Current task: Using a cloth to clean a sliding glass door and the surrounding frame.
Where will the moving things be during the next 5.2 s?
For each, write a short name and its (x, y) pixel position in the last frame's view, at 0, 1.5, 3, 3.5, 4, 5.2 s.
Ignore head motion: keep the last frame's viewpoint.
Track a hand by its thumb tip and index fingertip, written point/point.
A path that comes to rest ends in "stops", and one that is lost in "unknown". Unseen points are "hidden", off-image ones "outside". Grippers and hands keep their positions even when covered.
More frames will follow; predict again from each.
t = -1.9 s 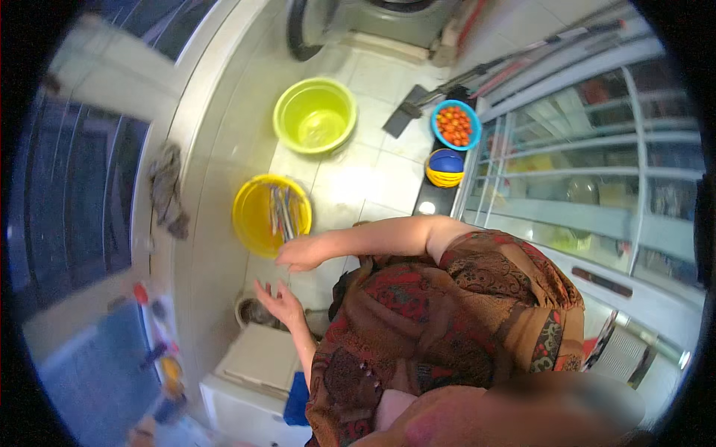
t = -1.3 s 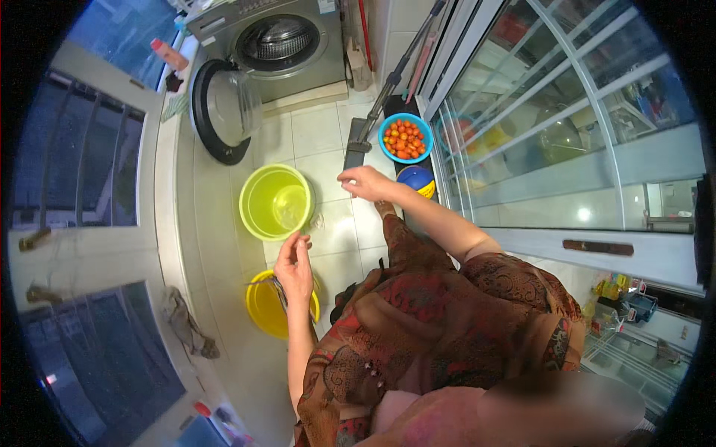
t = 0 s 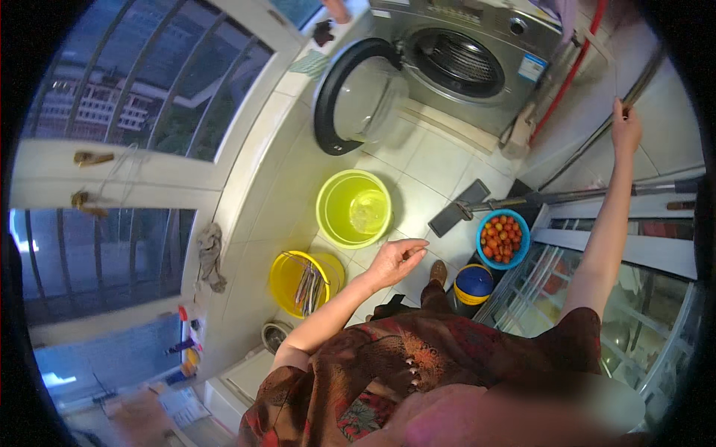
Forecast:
long metal clothes pole with teal grip: (619, 112) (108, 317) (85, 311) (84, 277) (86, 275) (125, 245)
left hand: (422, 252)/(424, 243) (139, 398)/(120, 361) (87, 389)/(73, 351) (187, 333)/(192, 314) (150, 328)/(164, 311) (220, 311)/(240, 297)
right hand: (616, 99)/(622, 107) (313, 287)/(326, 278) (251, 307)/(270, 300) (232, 323)/(231, 304) (211, 324)/(219, 302) (280, 314)/(288, 300)

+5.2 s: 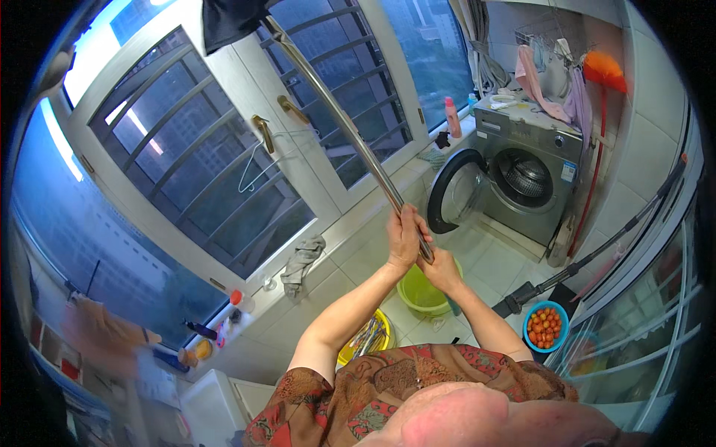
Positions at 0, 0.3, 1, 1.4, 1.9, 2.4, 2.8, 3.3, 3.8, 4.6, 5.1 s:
long metal clothes pole with teal grip: (358, 140) (350, 122) (425, 82) (471, 69) (473, 152) (553, 188) (600, 183) (626, 204) (628, 219) (633, 217) (607, 230)
black garment: (233, 20) (202, 21) outside outside hidden hidden hidden hidden hidden hidden hidden
left hand: (404, 204)/(413, 211) (393, 171)/(403, 178) (441, 87)/(439, 105) (469, 58)/(467, 78) (481, 142)/(485, 147) (529, 202)/(526, 186) (527, 225)/(530, 229) (529, 240)/(531, 246) (532, 241)/(535, 247) (523, 244)/(527, 249) (493, 249)/(498, 251)
right hand: (414, 256)/(420, 254) (404, 229)/(408, 220) (427, 163)/(439, 180) (455, 125)/(459, 140) (478, 258)/(486, 265) (535, 198)/(537, 203) (604, 182)/(606, 186) (628, 201)/(630, 206) (630, 217)/(635, 223) (637, 211)/(648, 204) (545, 224)/(549, 213)

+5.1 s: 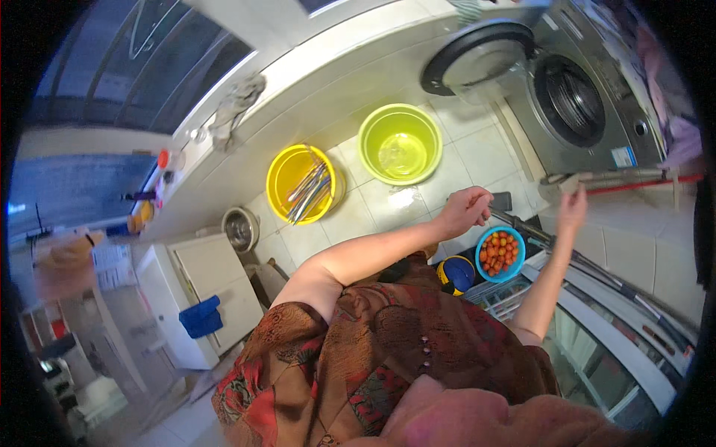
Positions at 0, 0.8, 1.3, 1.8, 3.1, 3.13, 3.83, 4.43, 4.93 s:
grey rag: (235, 108) (235, 108) (248, 107) (215, 205) (137, 236) (140, 236) (133, 228) (136, 239) (138, 243)
left hand: (487, 198)/(492, 201) (243, 223)/(254, 219) (237, 234)/(245, 230) (215, 226)/(209, 221) (172, 279)/(163, 280) (172, 280)/(164, 282) (176, 287)/(174, 288) stops
right hand: (565, 192)/(577, 184) (262, 209)/(254, 197) (270, 91)/(264, 74) (202, 195)/(200, 188) (104, 241)/(107, 239) (107, 242)/(109, 240) (95, 232)/(94, 231) (104, 248)/(99, 245) (108, 248)/(101, 248)

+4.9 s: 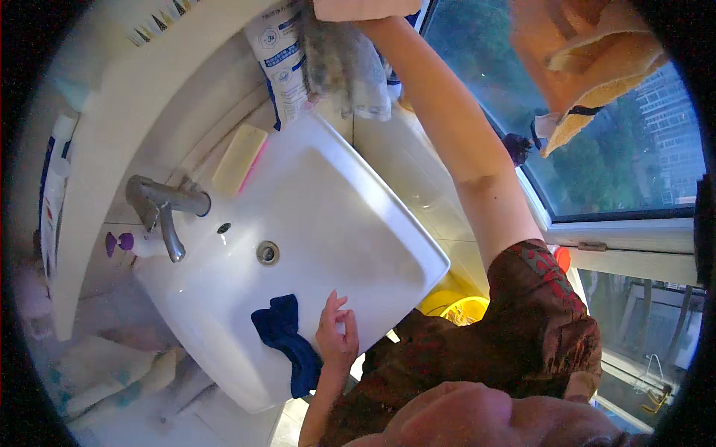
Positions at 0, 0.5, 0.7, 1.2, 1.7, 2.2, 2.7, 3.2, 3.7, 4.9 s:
grey rag: (347, 65) (343, 71) (338, 72) (350, 56) (345, 59) (345, 73) (345, 97) (335, 101) stops
blue cloth: (290, 341) (290, 341) (290, 341) (290, 341) (290, 341) (290, 341) (290, 341) (290, 341) (290, 341) (214, 305)
left hand: (350, 312)/(334, 293) (351, 311)/(335, 293) (351, 312)/(335, 294) (338, 315)/(318, 293) (50, 242)/(58, 198) unknown

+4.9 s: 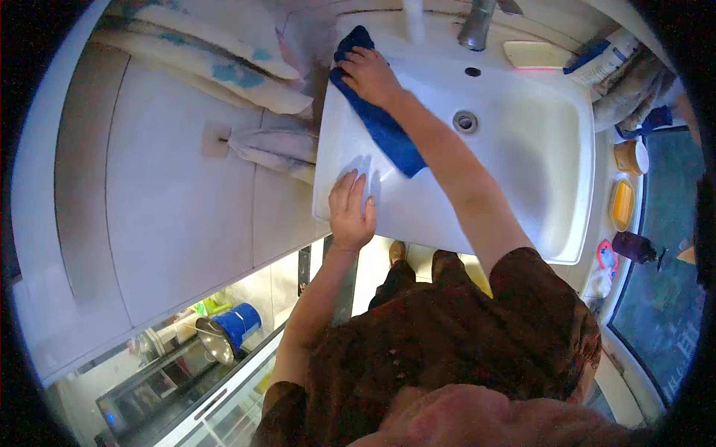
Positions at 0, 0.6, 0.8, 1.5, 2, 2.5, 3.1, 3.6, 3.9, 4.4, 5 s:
blue cloth: (375, 110) (417, 185) (467, 204) (536, 201) (497, 150) (554, 152) (477, 250) (475, 322) (482, 369) (512, 408) (533, 375)
left hand: (369, 200)/(361, 177) (377, 240)/(368, 208) (363, 232)/(350, 199) (418, 229)/(414, 198) (422, 240)/(421, 195) (415, 235)/(420, 192) (429, 222)/(424, 186) (445, 303)/(461, 279) (491, 348)/(494, 348) (512, 405)/(530, 403) (521, 365)/(531, 360)
right hand: (345, 76)/(345, 64) (389, 227)/(385, 214) (418, 217)/(415, 201) (498, 202)/(503, 198) (471, 160)/(473, 142) (531, 150)/(539, 140) (455, 220)/(457, 214) (504, 307)/(499, 303) (515, 367)/(515, 354) (516, 416)/(519, 414) (528, 374)/(538, 377)

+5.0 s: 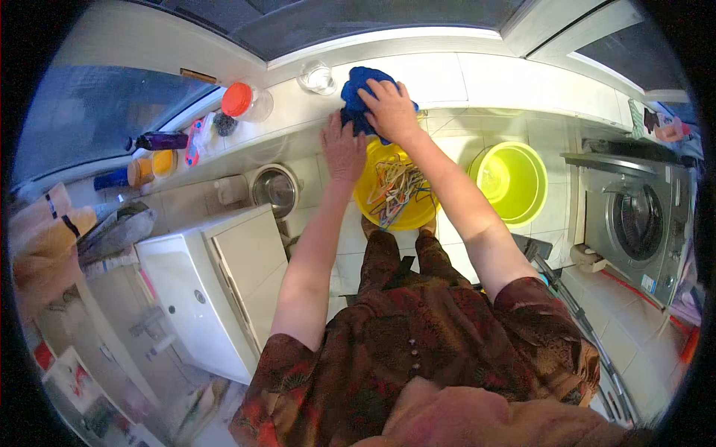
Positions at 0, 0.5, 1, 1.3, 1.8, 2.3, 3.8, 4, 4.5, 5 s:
blue cloth: (371, 101) (308, 122) (469, 93) (446, 89) (585, 112) (586, 102) (463, 159) (466, 212) (485, 293) (482, 321)
left hand: (365, 133)/(354, 119) (294, 146)/(283, 129) (365, 159)/(364, 132) (425, 133)/(428, 103) (496, 109)/(505, 85) (488, 110)/(497, 86) (462, 174)/(460, 146) (475, 207)/(467, 186) (503, 288)/(494, 277) (492, 323)/(487, 313)
right hand: (381, 105)/(377, 86) (316, 133)/(308, 119) (467, 93)/(466, 81) (442, 92)/(449, 73) (584, 108)/(587, 107) (604, 104)/(610, 99) (475, 146)/(474, 149) (488, 193)/(478, 194) (513, 279)/(501, 273) (503, 316)/(491, 308)

